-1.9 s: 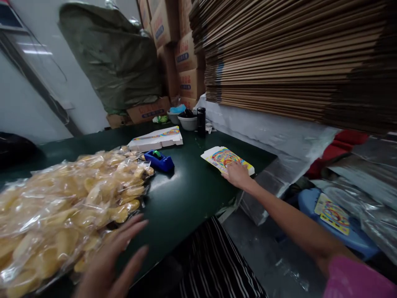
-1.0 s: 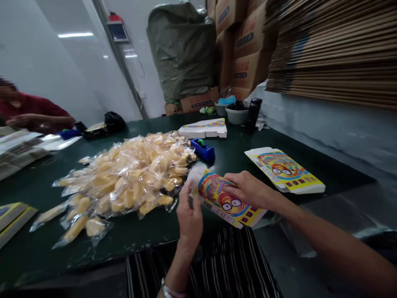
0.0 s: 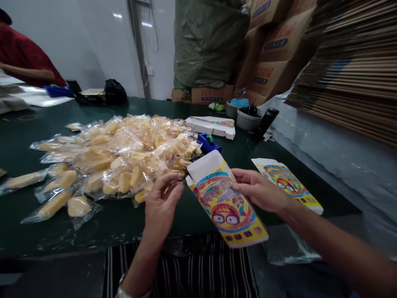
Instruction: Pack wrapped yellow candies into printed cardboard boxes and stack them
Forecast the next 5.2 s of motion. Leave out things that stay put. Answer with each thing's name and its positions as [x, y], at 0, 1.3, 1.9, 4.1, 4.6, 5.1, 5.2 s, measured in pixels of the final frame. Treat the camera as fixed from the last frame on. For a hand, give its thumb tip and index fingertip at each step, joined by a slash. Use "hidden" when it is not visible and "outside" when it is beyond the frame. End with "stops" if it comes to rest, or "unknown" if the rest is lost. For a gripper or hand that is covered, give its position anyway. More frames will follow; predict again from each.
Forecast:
yellow printed cardboard box: [226, 203] outside outside hidden hidden hidden [209, 246]
piece of clear tape: hidden hidden hidden hidden [217, 151] [216, 156] [223, 157]
left hand: [191, 189]/[187, 180] [200, 282]/[200, 292] [212, 271]/[208, 279] unknown
right hand: [225, 192]/[216, 185] [239, 274]/[237, 282] [235, 267]/[240, 268] [214, 138]/[215, 142] [217, 146]/[216, 147] [218, 147]/[217, 149] [222, 150]/[222, 153]

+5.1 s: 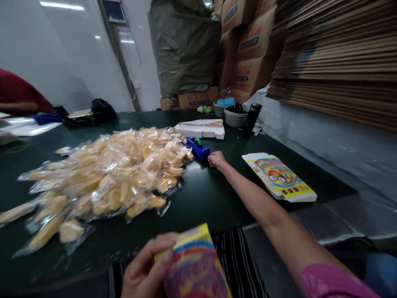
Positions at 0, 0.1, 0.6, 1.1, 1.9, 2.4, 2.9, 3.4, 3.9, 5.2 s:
yellow printed cardboard box: hidden [194, 251] [204, 220] [192, 210] [202, 294] [207, 220] [202, 218] [218, 202] [219, 201] [222, 206]
wrapped yellow candy: hidden hidden hidden hidden hidden hidden hidden [114, 189] [149, 179] [199, 214]
piece of clear tape: [208, 157] [213, 157] [228, 238] [212, 224] hidden hidden hidden hidden hidden hidden
right hand: [208, 148]/[208, 150] [211, 150]/[212, 154] [233, 242]/[233, 256] [217, 223]/[211, 235] [241, 230]/[238, 217] [220, 207]/[212, 205] [216, 243]/[204, 195] [226, 214]/[215, 186] [233, 220]/[220, 188] [233, 224]/[221, 193]

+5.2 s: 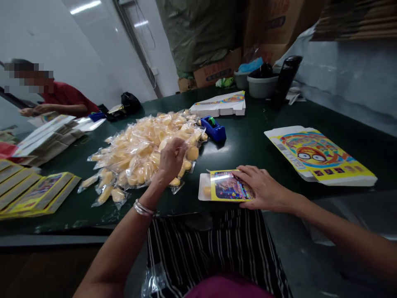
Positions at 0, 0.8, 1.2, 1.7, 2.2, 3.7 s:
yellow printed cardboard box: [231, 186] [242, 185] stops
wrapped yellow candy: [185, 152] [211, 178] [216, 178] [216, 178] [218, 179] hidden
wrapped yellow candy: hidden [187, 173] [187, 173] [187, 173] [187, 173] [217, 180]
left hand: [188, 148]/[187, 148] [212, 173]/[212, 172] [209, 179]/[217, 175] [212, 177]/[217, 174] [211, 176]/[217, 179] [219, 179]/[222, 181]
right hand: [242, 204]/[231, 174] [252, 202]/[244, 173] [252, 202]/[244, 173] [253, 204]/[243, 174] [253, 202]/[243, 173] [252, 200]/[243, 172]

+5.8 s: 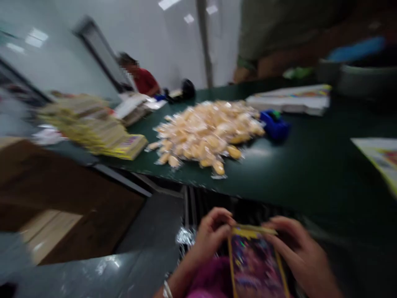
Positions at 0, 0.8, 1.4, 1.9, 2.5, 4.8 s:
yellow printed cardboard box: [256, 263] [264, 260] [261, 258] [265, 258] [270, 266] hidden
blue tape dispenser: [275, 126] [275, 126] [275, 126] [275, 126] [275, 126] [291, 123]
left hand: [236, 231]/[233, 227] [251, 224]/[253, 230] [245, 222]/[245, 230] [244, 232]/[249, 228] [256, 236]/[252, 233] unknown
right hand: [271, 238]/[268, 233] [281, 232]/[274, 229] [272, 236]/[262, 227] [281, 243]/[276, 233] [280, 239]/[278, 238] [307, 110]/[306, 112]

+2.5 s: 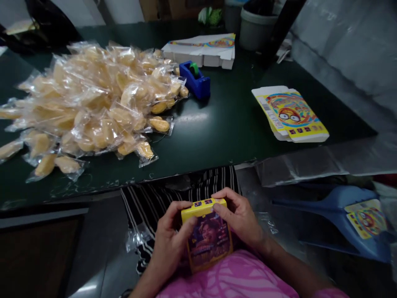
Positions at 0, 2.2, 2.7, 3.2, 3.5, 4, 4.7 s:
yellow printed cardboard box: [208, 234] hidden hidden hidden [181, 147] [209, 163] [197, 165]
blue tape dispenser: [195, 80] [207, 85] stops
piece of clear tape: hidden hidden [216, 89] [214, 98] [234, 108] [219, 170] hidden
right hand: [211, 206]/[211, 204] [216, 66]/[216, 70] [215, 84]/[215, 87] [214, 88]/[213, 91] [228, 108]/[234, 120] [220, 174]/[225, 186] [199, 163]/[211, 166]

